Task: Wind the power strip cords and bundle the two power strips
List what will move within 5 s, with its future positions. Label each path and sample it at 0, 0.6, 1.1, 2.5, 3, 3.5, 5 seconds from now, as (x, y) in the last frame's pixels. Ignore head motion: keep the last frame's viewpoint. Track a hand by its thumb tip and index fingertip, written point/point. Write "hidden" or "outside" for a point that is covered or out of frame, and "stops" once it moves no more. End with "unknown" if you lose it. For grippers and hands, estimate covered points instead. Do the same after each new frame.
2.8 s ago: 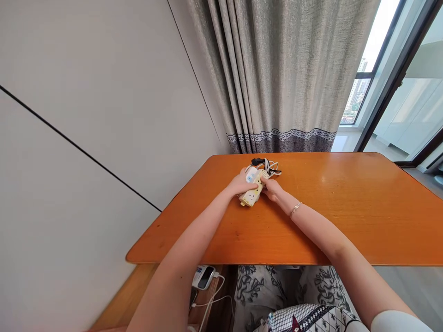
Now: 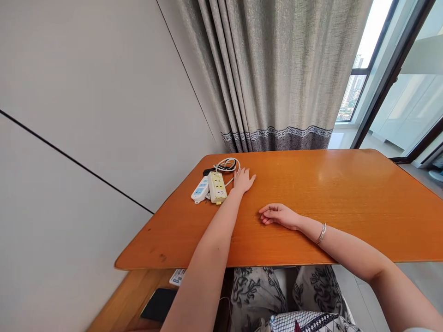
yellow power strip with black cord: (217, 186) (217, 186) (217, 186) (220, 190) (222, 193) (228, 190) (267, 185)
white power strip with white cord: (201, 189) (201, 189) (201, 189) (197, 188) (199, 188) (207, 182) (254, 173)
left hand: (254, 175)/(249, 169) (280, 185)/(277, 180) (279, 187)/(276, 181) (224, 162)/(220, 160) (231, 164)/(219, 164) (247, 170)/(243, 167) (282, 155)/(281, 156)
right hand: (261, 215)/(260, 213) (289, 184)/(289, 177) (284, 193)/(291, 182) (285, 193)/(291, 182) (284, 193)/(291, 182) (284, 193)/(291, 182) (285, 157)/(285, 161)

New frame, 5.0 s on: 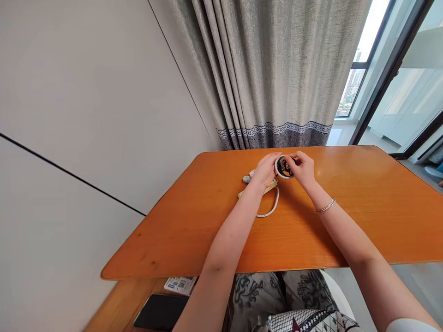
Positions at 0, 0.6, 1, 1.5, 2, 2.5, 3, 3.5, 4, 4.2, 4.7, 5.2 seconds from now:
yellow power strip with black cord: (267, 187) (264, 188) (246, 195) (261, 189) (261, 189) (250, 196) (254, 196) (255, 196) (251, 199) (251, 199) (255, 197) (255, 198)
white power strip with white cord: (252, 174) (252, 173) (254, 173) (248, 175) (247, 176) (254, 178) (260, 180) (259, 180) (256, 182) (256, 183) (259, 182) (260, 181)
left hand: (282, 153)/(280, 155) (283, 156)/(280, 155) (286, 157)/(285, 157) (272, 150)/(274, 150) (271, 150)/(273, 149) (280, 155)/(277, 154) (293, 172)/(287, 166) (292, 170)/(281, 164) (290, 171)/(280, 167) (292, 172)/(282, 167) (290, 171)/(287, 165) (298, 175)/(298, 177)
right hand: (285, 156)/(285, 160) (284, 161)/(292, 163) (286, 161)/(290, 167) (277, 166)/(279, 158) (282, 168)/(276, 155) (287, 165)/(289, 148) (293, 164)/(288, 149) (286, 163)/(289, 146) (291, 161)/(295, 153) (295, 158)/(299, 151) (293, 155)/(297, 150) (293, 156)/(295, 150)

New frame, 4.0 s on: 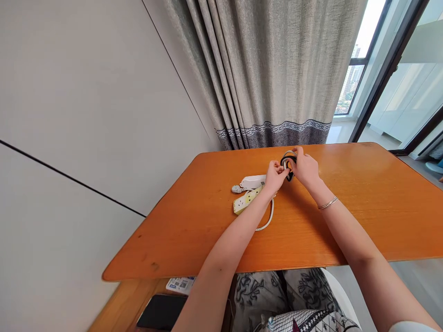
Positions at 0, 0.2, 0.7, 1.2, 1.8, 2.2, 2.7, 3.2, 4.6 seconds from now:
yellow power strip with black cord: (249, 198) (249, 199) (253, 197) (253, 198) (250, 200) (246, 202) (248, 202) (248, 201) (241, 189)
white power strip with white cord: (254, 182) (254, 182) (256, 181) (257, 180) (255, 180) (260, 181) (262, 183) (254, 180) (263, 176)
left hand: (289, 170)/(278, 166) (290, 170)/(280, 166) (288, 169)/(286, 164) (297, 174)/(297, 176) (293, 169)/(289, 162) (299, 179)/(300, 177) (304, 193)/(306, 192) (287, 179)/(290, 176) (242, 146)/(239, 147)
right hand: (290, 159)/(293, 151) (293, 157)/(297, 150) (291, 154)/(295, 149) (291, 155)/(293, 148) (286, 151)/(283, 150) (290, 147)/(286, 165) (285, 163)/(288, 161) (316, 139)/(315, 140) (325, 155)/(324, 152)

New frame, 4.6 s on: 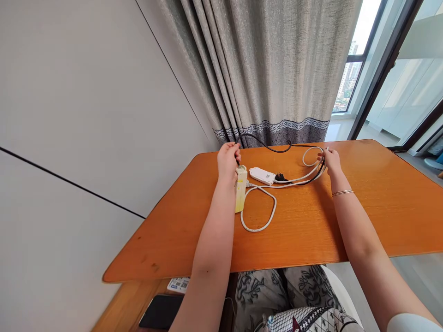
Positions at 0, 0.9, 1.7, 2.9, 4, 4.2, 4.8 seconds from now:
yellow power strip with black cord: (240, 188) (241, 177) (241, 179) (253, 187) (261, 181) (256, 179) (280, 204)
left hand: (239, 145)/(236, 147) (195, 132)/(195, 139) (200, 130)/(200, 141) (249, 136)/(246, 140) (229, 131)/(236, 134) (228, 129)/(239, 134) (285, 155)/(286, 164)
right hand: (323, 153)/(322, 150) (319, 152)/(318, 158) (331, 124)/(327, 116) (315, 155)/(300, 153) (291, 175)/(294, 171) (287, 174)/(288, 175) (278, 168)/(282, 154)

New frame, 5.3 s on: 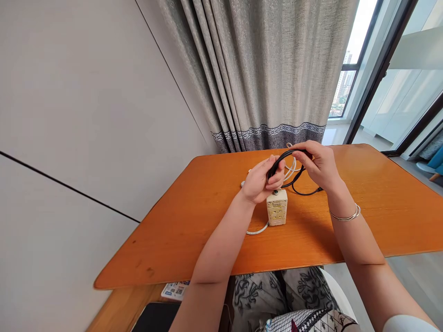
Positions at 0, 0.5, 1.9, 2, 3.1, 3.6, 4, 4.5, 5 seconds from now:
yellow power strip with black cord: (277, 207) (277, 208) (265, 193) (267, 196) (270, 200) (262, 194) (259, 196) (253, 187) (251, 187)
left hand: (278, 150)/(280, 170) (278, 148)/(278, 170) (240, 135)/(246, 152) (245, 138)/(249, 152) (248, 145)/(250, 157) (232, 137)/(237, 154) (236, 136)/(239, 151) (215, 130)/(225, 151) (221, 131)/(232, 148)
right hand: (293, 150)/(287, 151) (293, 150)/(293, 159) (297, 145)/(293, 150) (298, 146)/(294, 147) (317, 136)/(313, 136) (287, 166)/(283, 168) (295, 156)/(290, 156) (281, 180)/(275, 173) (293, 173)/(288, 171)

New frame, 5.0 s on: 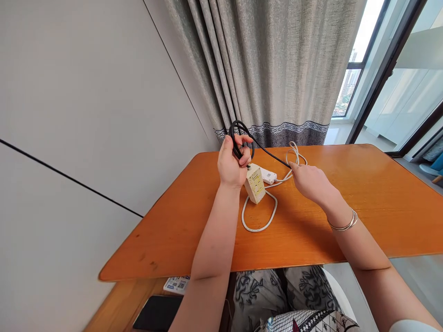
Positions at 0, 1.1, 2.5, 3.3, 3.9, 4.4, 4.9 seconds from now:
yellow power strip with black cord: (254, 184) (276, 197) (276, 190) (272, 191) (269, 191) (262, 188) (268, 185)
left hand: (226, 128)/(236, 144) (283, 148)/(277, 170) (235, 131)/(245, 156) (233, 134)/(248, 160) (220, 129)/(237, 156) (209, 127)/(229, 156) (208, 125)/(228, 155)
right hand: (296, 172)/(291, 170) (284, 162)/(286, 143) (280, 160)/(272, 156) (275, 162)/(278, 171) (270, 184)/(268, 152) (267, 195)/(259, 163) unknown

